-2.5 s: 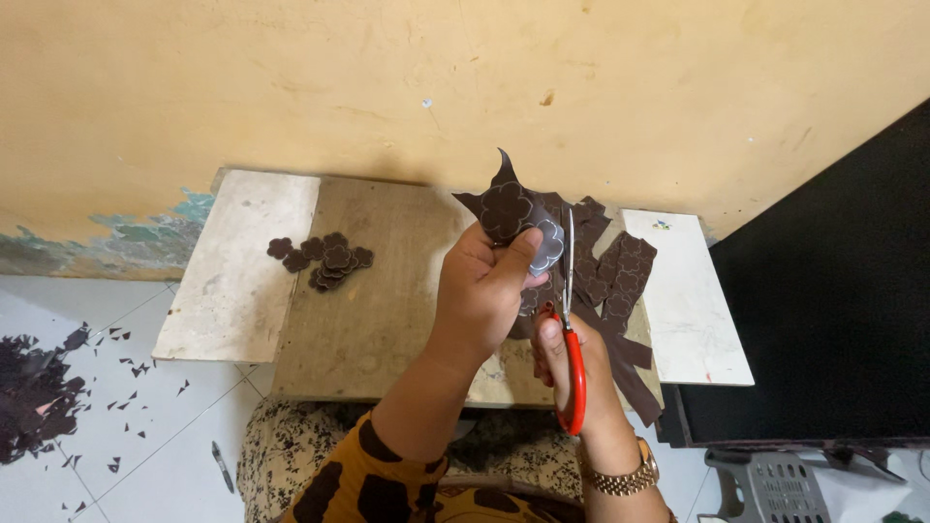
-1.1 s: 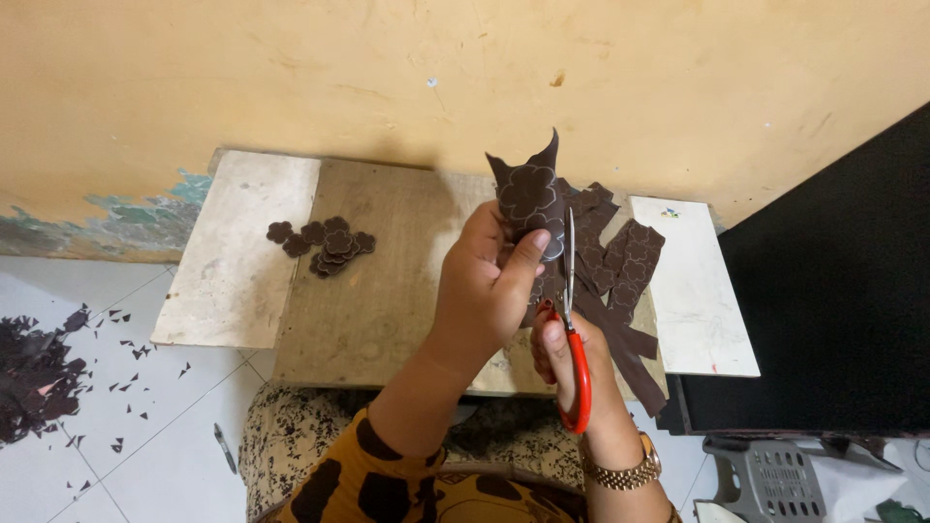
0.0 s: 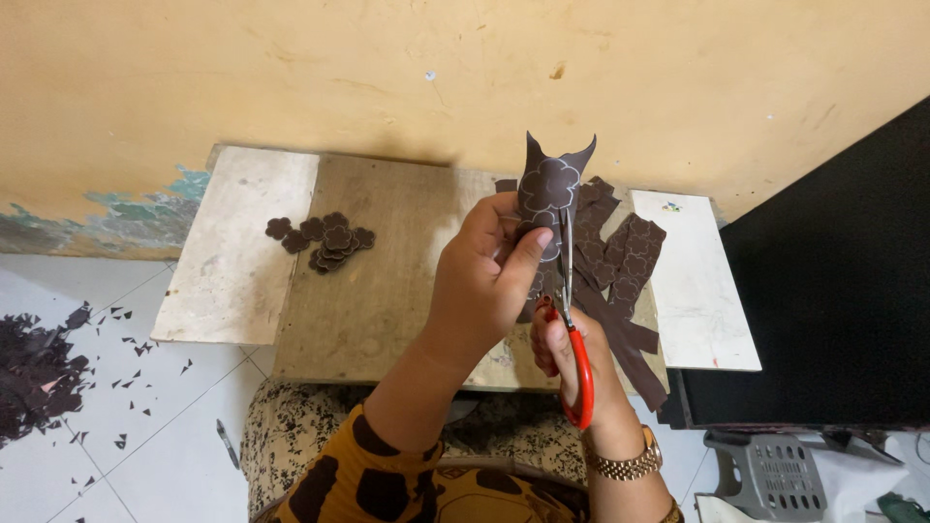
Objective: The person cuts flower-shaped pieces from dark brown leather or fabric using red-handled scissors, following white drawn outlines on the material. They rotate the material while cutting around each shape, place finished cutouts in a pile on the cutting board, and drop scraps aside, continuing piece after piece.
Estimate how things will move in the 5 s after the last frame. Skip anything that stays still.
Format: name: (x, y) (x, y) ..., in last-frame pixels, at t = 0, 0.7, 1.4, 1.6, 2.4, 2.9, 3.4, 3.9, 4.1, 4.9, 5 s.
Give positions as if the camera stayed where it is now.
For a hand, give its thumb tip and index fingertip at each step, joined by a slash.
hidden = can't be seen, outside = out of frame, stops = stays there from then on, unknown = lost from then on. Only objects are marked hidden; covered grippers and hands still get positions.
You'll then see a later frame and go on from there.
dark brown leather piece with white flower outlines: (546, 206) (552, 207) (540, 225) (539, 225) (534, 219) (536, 219) (541, 223) stops
left hand: (544, 234)/(539, 206) (549, 237)/(541, 216) (556, 253)/(559, 238) (556, 250)/(558, 242) (538, 236)/(546, 224) (536, 240)/(542, 226) (540, 246)/(539, 241) (540, 246)/(536, 243) stops
right hand: (555, 324)/(541, 345) (559, 321)/(543, 341) (574, 328)/(543, 347) (572, 323)/(548, 343) (549, 319)/(542, 346) (547, 321)/(537, 341) (557, 324)/(542, 341) (561, 331)/(535, 339) (557, 333)/(533, 337) (549, 329)/(534, 344) (554, 341)/(530, 345)

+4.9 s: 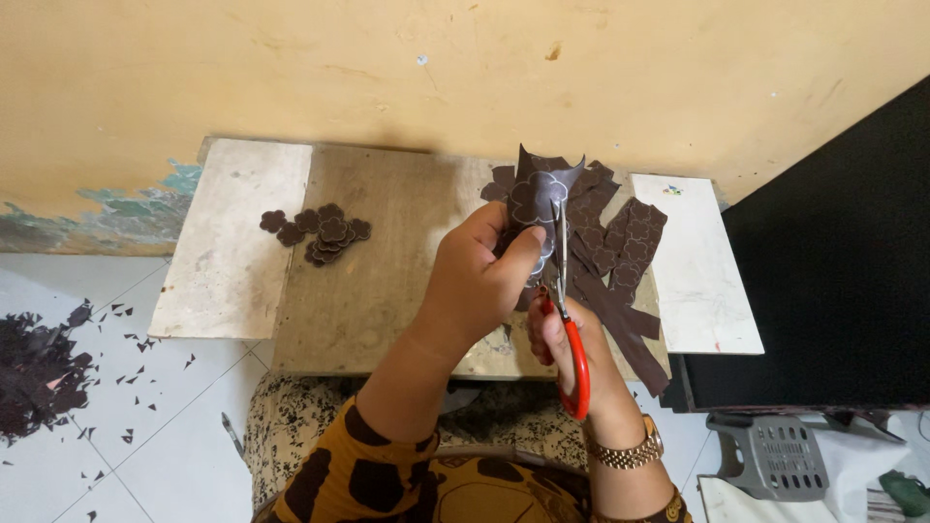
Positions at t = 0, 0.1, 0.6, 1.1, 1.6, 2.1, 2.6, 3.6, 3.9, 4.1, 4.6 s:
dark brown leather piece with white flower outlines: (541, 212) (540, 213) (537, 212) (567, 203) (563, 208) (557, 214) (550, 215) (547, 221) (546, 223) (551, 232) (563, 234)
left hand: (537, 234)/(536, 239) (537, 235)/(536, 238) (534, 234)/(531, 239) (554, 234)/(555, 240) (543, 237)/(544, 244) (539, 227)/(538, 234) (535, 222)/(533, 225) (535, 235)/(530, 239) (537, 232)/(532, 231) (547, 243)/(543, 239) (556, 254)/(552, 255)
right hand: (549, 317)/(535, 333) (554, 329)/(531, 333) (549, 316)/(537, 333) (567, 307)/(539, 322) (563, 315)/(546, 328) (555, 314)/(542, 333) (548, 313)/(546, 338) (551, 320)/(546, 345) (552, 321)/(542, 342) (563, 330)/(537, 339) (568, 322)/(539, 325)

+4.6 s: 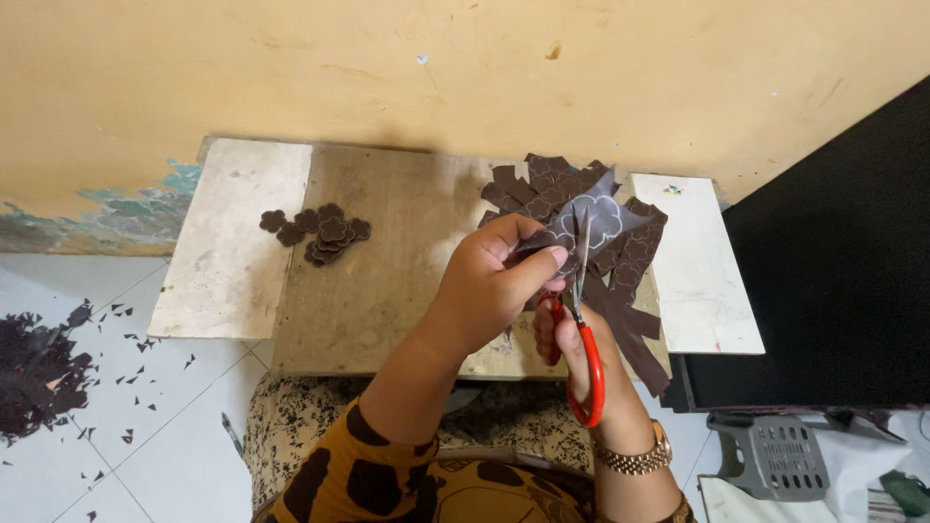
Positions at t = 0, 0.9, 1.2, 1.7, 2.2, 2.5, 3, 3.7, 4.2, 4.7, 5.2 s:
dark brown leather piece with white flower outlines: (564, 234) (566, 223) (567, 223) (555, 231) (558, 225) (551, 232) (543, 234) (544, 225) (541, 232) stops
left hand: (557, 254)/(553, 255) (555, 241)/(548, 246) (556, 242)/(549, 253) (544, 238)/(536, 246) (555, 237)/(551, 228) (554, 236)/(552, 237) (552, 236)/(548, 236) (553, 236)/(559, 237) (551, 245)/(550, 252) (545, 239)/(545, 246) (547, 240)/(544, 243)
right hand: (569, 322)/(539, 325) (559, 313)/(542, 328) (565, 315)/(544, 323) (561, 321)/(551, 343) (559, 312)/(546, 333) (561, 319)/(543, 330) (561, 320)/(549, 342) (563, 317)/(547, 334) (561, 320)/(551, 341) (556, 317)/(552, 346) (555, 324)/(543, 337)

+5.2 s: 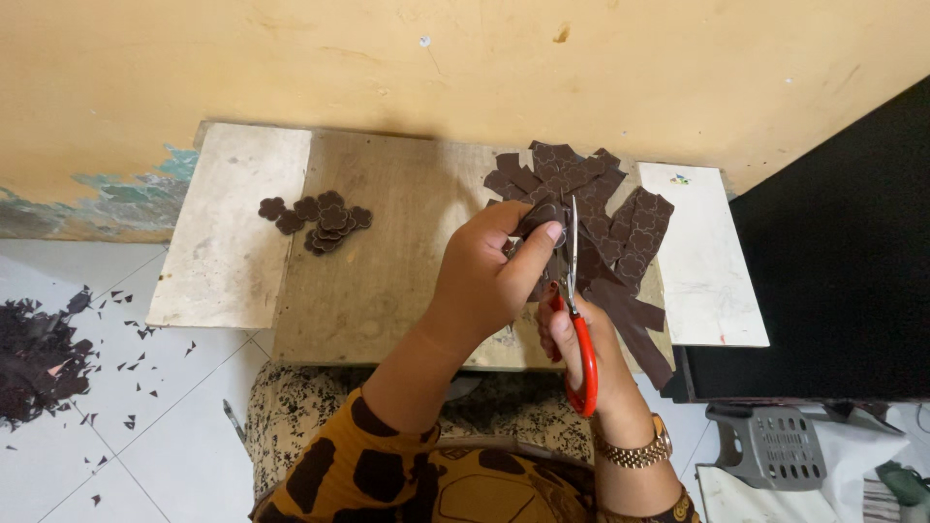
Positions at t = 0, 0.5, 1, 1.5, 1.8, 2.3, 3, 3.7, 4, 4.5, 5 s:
red-handled scissors: (573, 308) (575, 308) (577, 309) (581, 309) (582, 310) (578, 302) (618, 253) (613, 272) (584, 300) (583, 312) (582, 312)
dark brown leather piece with white flower outlines: (541, 219) (541, 217) (552, 223) (555, 230) (557, 231) (548, 223) (546, 252) (557, 207) (557, 213) (551, 221) (551, 222)
left hand: (551, 230)/(548, 234) (552, 226)/(549, 230) (561, 235)/(554, 242) (562, 240)/(565, 252) (562, 239)/(560, 257) (554, 233)/(554, 236) (557, 269)/(550, 269) (553, 226)/(553, 229) (552, 231)/(549, 234) (551, 241)/(546, 243) (551, 239)/(547, 240)
right hand: (558, 316)/(545, 328) (561, 310)/(553, 332) (570, 317)/(547, 329) (575, 315)/(549, 332) (573, 307)/(553, 332) (567, 301)/(550, 333) (570, 257)/(570, 259) (578, 275)/(565, 280) (560, 310)/(535, 314) (570, 323)/(546, 333) (571, 329)/(546, 330)

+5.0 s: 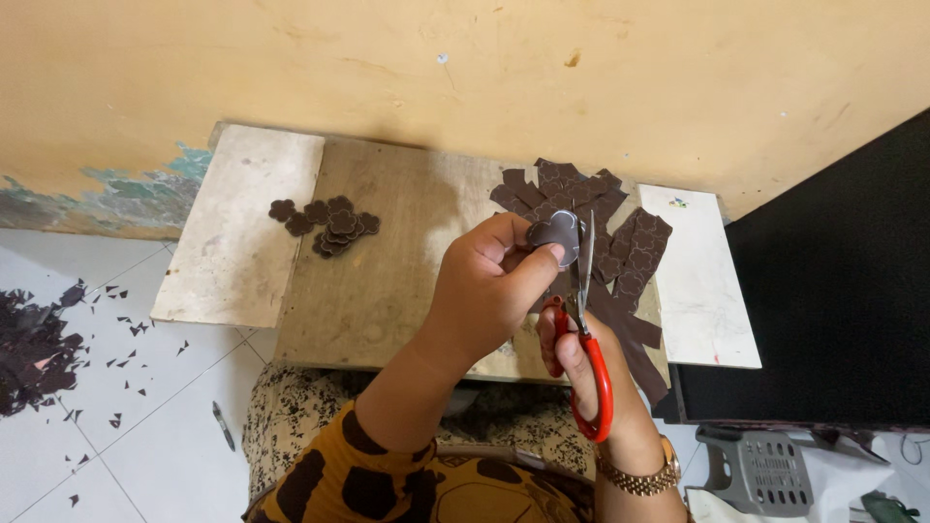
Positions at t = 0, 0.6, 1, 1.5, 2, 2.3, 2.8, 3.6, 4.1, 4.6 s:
dark brown leather piece with white flower outlines: (555, 235) (553, 235) (551, 239) (548, 237) (544, 239) (542, 241) (549, 253) (566, 254) (567, 261) (558, 256)
left hand: (555, 252)/(550, 253) (554, 251)/(549, 254) (550, 251)/(548, 253) (554, 256)/(547, 267) (550, 259)/(543, 268) (547, 260)/(543, 268) (559, 262)/(553, 247) (572, 264)/(562, 264) (574, 268)/(565, 269) (564, 265)/(557, 264)

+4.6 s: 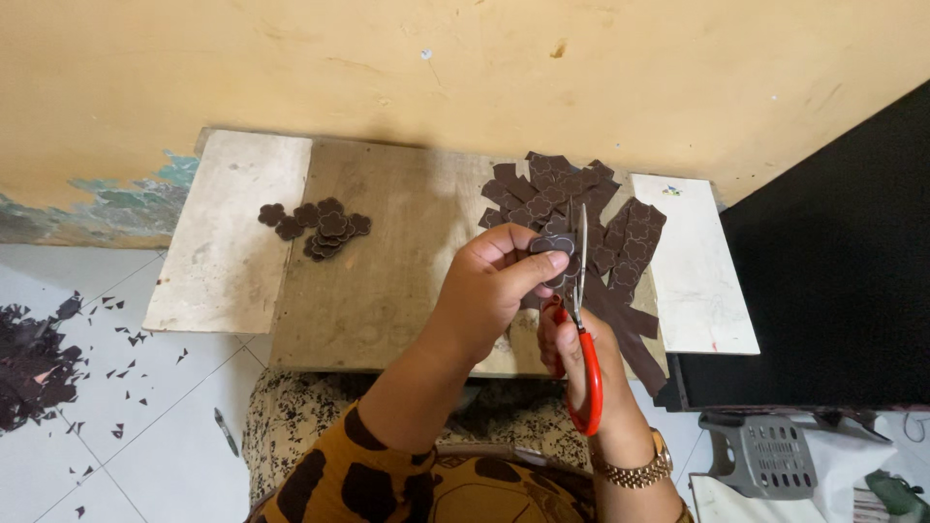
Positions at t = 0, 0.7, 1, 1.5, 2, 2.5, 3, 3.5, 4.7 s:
red-handled scissors: (578, 323) (571, 319) (570, 319) (569, 320) (569, 322) (565, 323) (561, 326) (563, 319) (560, 326)
dark brown leather piece with white flower outlines: (552, 250) (540, 245) (538, 242) (537, 241) (538, 241) (528, 234) (525, 231) (537, 232) (527, 239)
left hand: (558, 258)/(552, 258) (545, 248)/(540, 242) (541, 241)/(540, 238) (545, 248)/(543, 245) (548, 249)/(546, 246) (536, 246)/(532, 241) (532, 241)/(529, 236) (545, 240)/(538, 242) (538, 256)/(522, 218)
right hand: (568, 326)/(548, 342) (556, 325)/(546, 347) (552, 323)/(545, 347) (570, 338)/(540, 349) (559, 328)/(539, 345) (547, 328)/(541, 351) (552, 333)/(536, 348) (546, 318)/(534, 335) (548, 341)/(536, 344)

